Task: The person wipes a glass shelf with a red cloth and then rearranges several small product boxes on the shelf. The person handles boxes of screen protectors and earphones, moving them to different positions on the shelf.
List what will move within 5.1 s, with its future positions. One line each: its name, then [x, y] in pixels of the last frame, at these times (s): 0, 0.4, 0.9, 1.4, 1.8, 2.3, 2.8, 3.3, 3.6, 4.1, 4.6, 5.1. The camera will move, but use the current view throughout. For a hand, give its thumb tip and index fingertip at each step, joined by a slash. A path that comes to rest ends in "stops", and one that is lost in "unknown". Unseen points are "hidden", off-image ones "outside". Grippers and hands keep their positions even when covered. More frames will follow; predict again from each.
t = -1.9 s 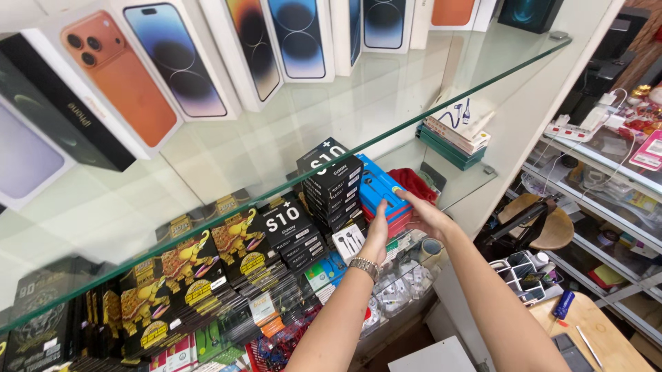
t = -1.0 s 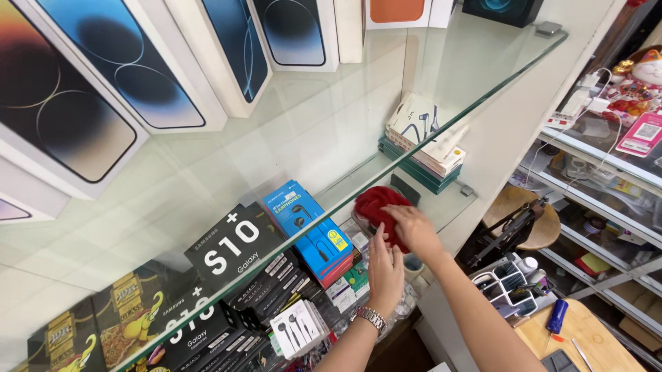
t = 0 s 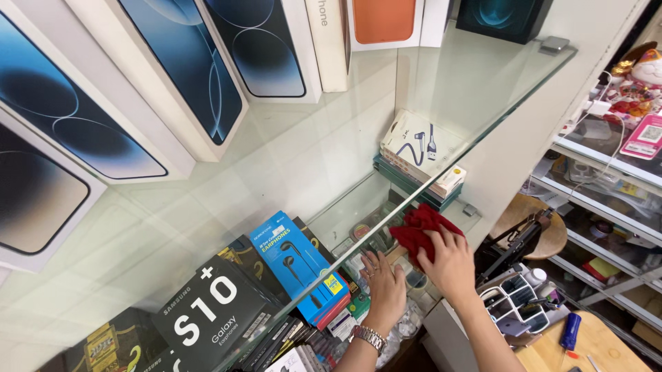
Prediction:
red cloth: [424, 229] [409, 240] [386, 253] [382, 256] [382, 256] [382, 256] [382, 256] [382, 256] [382, 256] [382, 256] [382, 256] [406, 227]
stack of white and teal boxes: [419, 177] [419, 177] [419, 177] [422, 192] [420, 197] [438, 228] [443, 260] [329, 261] [298, 273] [291, 281] [307, 292] [307, 292]
white box with blue cable picture: [422, 147] [422, 147] [422, 147] [424, 163] [416, 171] [433, 200] [444, 229] [312, 228] [277, 241] [267, 243] stops
left hand: [397, 267]/[376, 254] [393, 259]/[370, 247] [416, 261]/[385, 237] [420, 232]/[397, 218] [416, 216]/[416, 217] [435, 224]/[436, 227] [449, 267]/[420, 268] [335, 280]/[320, 280] [306, 305]/[303, 288] [324, 317]/[299, 300] [373, 310]/[375, 302] [402, 280]/[371, 252]
right hand: [420, 250]/[427, 231] [410, 258]/[413, 242] [450, 218]/[454, 206] [470, 198]/[460, 200] [469, 209]/[451, 215] [470, 217]/[461, 224] [499, 256]/[475, 256] [384, 248]/[368, 241] [341, 237]/[336, 236] [333, 238]/[323, 237] [390, 242]/[405, 211] [397, 247]/[393, 225]

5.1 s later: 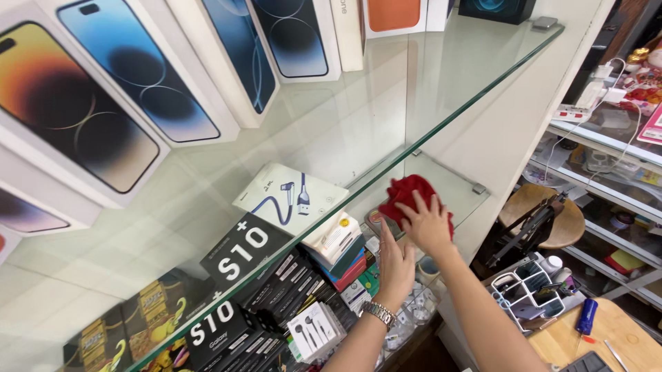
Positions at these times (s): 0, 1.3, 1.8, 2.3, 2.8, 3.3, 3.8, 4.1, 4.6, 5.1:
red cloth: [414, 203] [432, 209] [416, 223] [444, 235] [426, 249] [381, 232] [489, 302] [535, 355] [505, 357] [445, 337]
white box with blue cable picture: [292, 199] [292, 199] [292, 199] [292, 199] [292, 199] [291, 213] [435, 230] [442, 311] [448, 368] [404, 357]
left hand: [409, 246]/[381, 222] [425, 257]/[389, 224] [401, 247]/[382, 231] [394, 264]/[383, 250] [349, 289]/[336, 270] [330, 279]/[312, 246] [403, 283]/[402, 268] [431, 313]/[434, 290] outside/[444, 347] outside/[428, 347]
right hand: [405, 221]/[402, 201] [428, 222]/[429, 203] [413, 255]/[410, 233] [431, 258]/[432, 243] [443, 226]/[422, 217] [339, 199]/[353, 206] [500, 264]/[479, 245] outside/[533, 348] [505, 358]/[518, 330] [441, 365]/[445, 341]

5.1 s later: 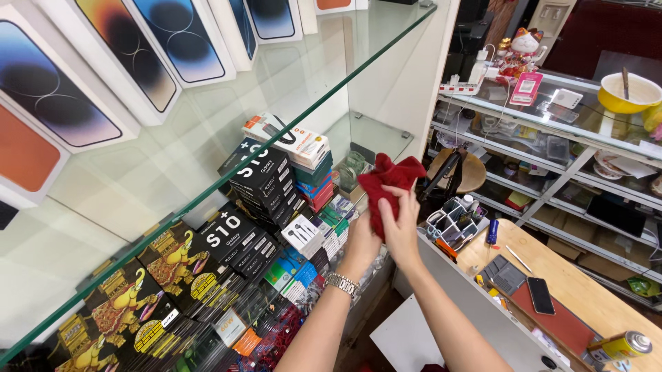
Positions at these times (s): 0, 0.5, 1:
red cloth: [390, 186] [400, 185] [414, 213]
white box with blue cable picture: [367, 206] [376, 218] [379, 226]
left hand: [383, 222]/[382, 200] [381, 217]/[377, 206] [364, 212]/[366, 202]
right hand: [390, 198]/[390, 188] [399, 191]/[403, 183] [417, 198]/[416, 195]

